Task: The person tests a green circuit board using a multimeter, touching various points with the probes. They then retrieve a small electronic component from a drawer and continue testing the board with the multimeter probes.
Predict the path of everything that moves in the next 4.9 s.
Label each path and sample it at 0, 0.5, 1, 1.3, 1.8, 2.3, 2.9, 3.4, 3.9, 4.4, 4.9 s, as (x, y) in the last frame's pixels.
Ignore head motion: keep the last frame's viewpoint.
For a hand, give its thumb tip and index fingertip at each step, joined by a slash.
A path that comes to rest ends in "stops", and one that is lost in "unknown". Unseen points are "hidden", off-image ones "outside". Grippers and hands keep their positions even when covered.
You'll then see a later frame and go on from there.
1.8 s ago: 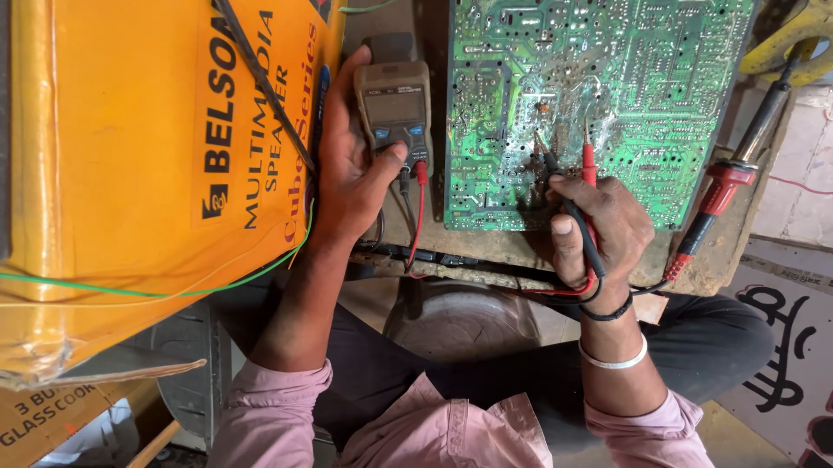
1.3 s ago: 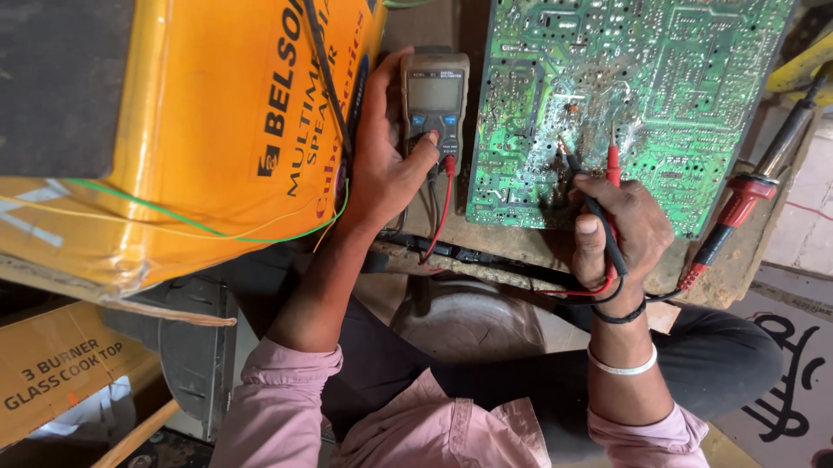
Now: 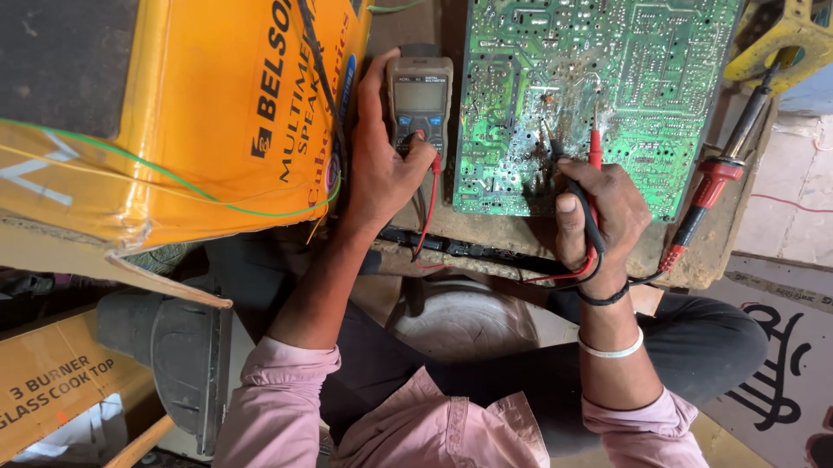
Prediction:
red multimeter probe: (595, 164) (595, 164) (616, 161) (608, 161) (606, 159) (605, 158) (603, 159) (612, 157) stops
left hand: (420, 138)/(395, 55) (421, 130)/(393, 62) (420, 127)/(392, 59) (424, 118)/(399, 59) (425, 122)/(401, 59) (424, 121)/(399, 64) (428, 124)/(400, 67) (427, 121)/(404, 65) (429, 121)/(406, 65) (428, 120)/(405, 64) (418, 124)/(396, 63)
right hand: (562, 191)/(568, 164) (563, 191)/(568, 166) (572, 179)/(591, 166) (568, 179)/(581, 164) (564, 177)/(580, 162) (568, 175)/(583, 162) stops

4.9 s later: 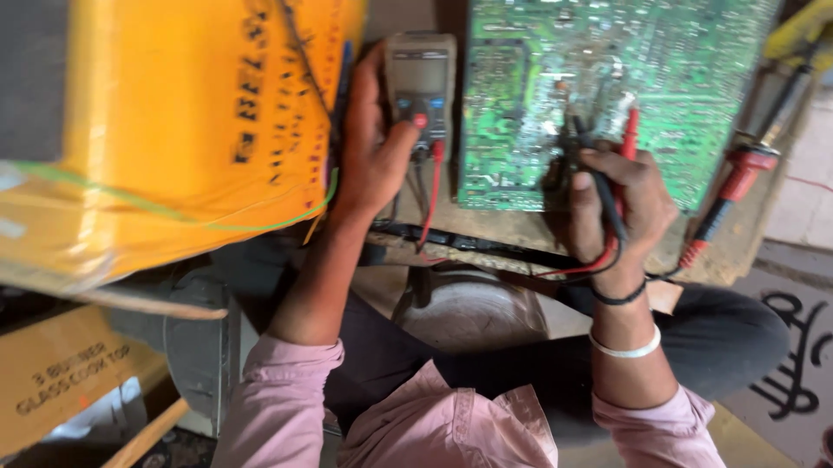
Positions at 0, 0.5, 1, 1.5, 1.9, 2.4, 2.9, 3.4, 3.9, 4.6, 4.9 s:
red multimeter probe: (626, 149) (630, 151) (634, 152) (645, 151) (629, 176) (595, 180) (593, 196) (581, 188) (612, 157) (602, 159) (597, 158)
black multimeter probe: (597, 175) (600, 179) (605, 183) (611, 178) (594, 213) (499, 203) (471, 165) (484, 163) stops
left hand: (420, 115)/(396, 50) (426, 114)/(400, 46) (422, 121)/(405, 54) (432, 120)/(378, 65) (540, 216)/(589, 177) (522, 174)/(526, 144) (493, 163)/(495, 122) (501, 161)/(513, 122) stops
right hand: (582, 170)/(594, 160) (584, 174)/(599, 165) (587, 174)/(603, 160) (596, 174)/(615, 158) (574, 203)/(609, 195) (528, 228)/(572, 189) (620, 212)/(593, 167) (573, 189)/(595, 185) (619, 178)/(618, 156) (610, 183)/(610, 161) (600, 181)/(605, 159)

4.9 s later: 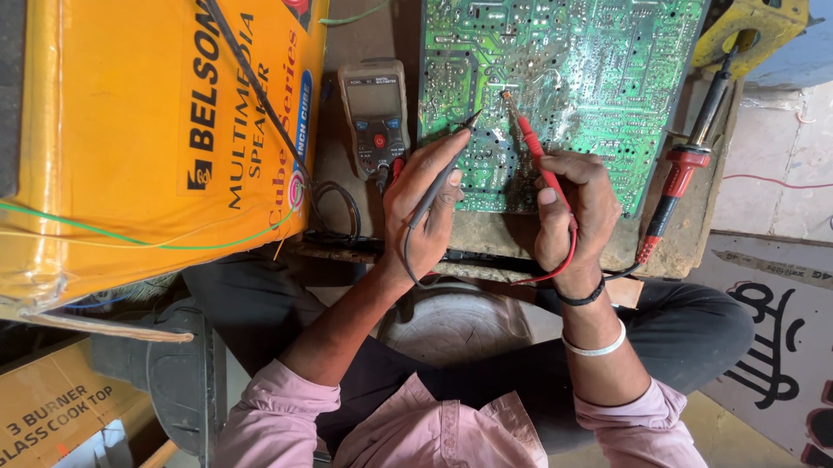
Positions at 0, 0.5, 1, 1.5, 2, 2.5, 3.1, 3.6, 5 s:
red multimeter probe: (543, 164) (537, 172) (536, 177) (530, 178) (526, 177) (530, 180) (547, 187) (543, 200) (550, 186)
right hand: (547, 185)/(551, 164) (542, 191)/(544, 170) (541, 195)/(541, 173) (537, 194)/(535, 178) (532, 196)/(531, 178) (527, 192)/(535, 178) (535, 172)/(543, 155) (526, 178)/(533, 168) (541, 173)/(546, 157)

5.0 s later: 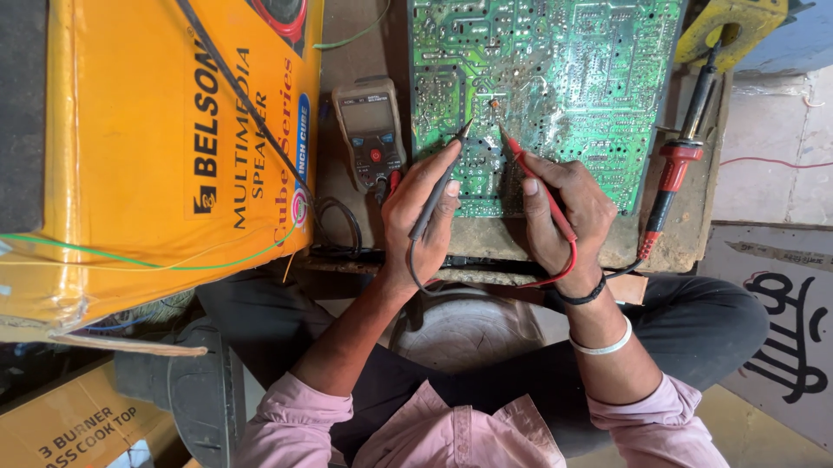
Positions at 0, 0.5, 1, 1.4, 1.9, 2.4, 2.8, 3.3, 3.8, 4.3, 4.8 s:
red multimeter probe: (539, 186) (547, 189) (585, 163) (576, 162) (574, 164) (573, 158) (570, 160) (536, 170) stops
black multimeter probe: (436, 191) (437, 188) (440, 187) (439, 188) (441, 188) (438, 188) (437, 190) (439, 187) (439, 188) (441, 193) (448, 205)
right hand: (529, 175)/(533, 158) (532, 177)/(539, 165) (573, 151)/(583, 140) (566, 153)/(584, 144) (569, 162)/(583, 152) (568, 163)/(582, 148) (566, 164)/(580, 147) (534, 177)/(544, 165) (538, 169)/(548, 158) (537, 172)/(548, 160) (532, 173)/(543, 159)

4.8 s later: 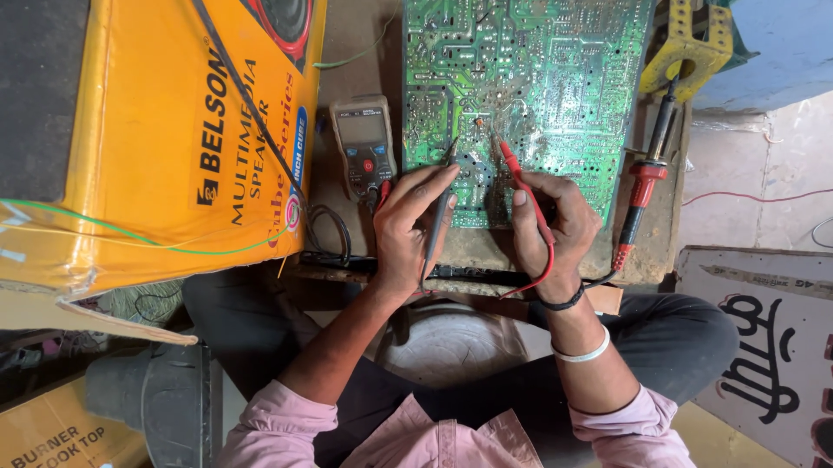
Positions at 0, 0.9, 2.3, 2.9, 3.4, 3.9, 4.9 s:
red multimeter probe: (525, 187) (510, 196) (510, 194) (513, 196) (517, 200) (514, 200) (520, 197)
black multimeter probe: (439, 214) (443, 206) (442, 207) (440, 207) (427, 199) (433, 199) (444, 205)
right hand: (517, 185)/(528, 172) (504, 195)/(509, 185) (502, 193)/(508, 183) (506, 192)/(508, 180) (508, 193)/(514, 180) (506, 193)/(514, 180) (516, 202)/(523, 187)

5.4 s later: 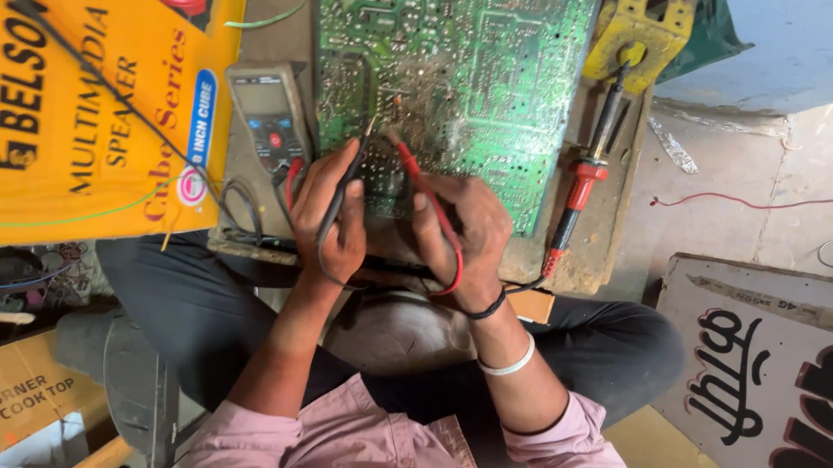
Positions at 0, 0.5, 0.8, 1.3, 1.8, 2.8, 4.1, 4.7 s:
red multimeter probe: (428, 195) (421, 194) (423, 186) (431, 182) (428, 187) (445, 241) (414, 233) (414, 234)
right hand: (422, 195)/(427, 179) (419, 192)/(424, 182) (420, 185)/(428, 177) (430, 182)/(437, 174) (425, 185)/(432, 175) (417, 202)/(418, 193) (378, 203)/(385, 193) (378, 204)/(383, 197)

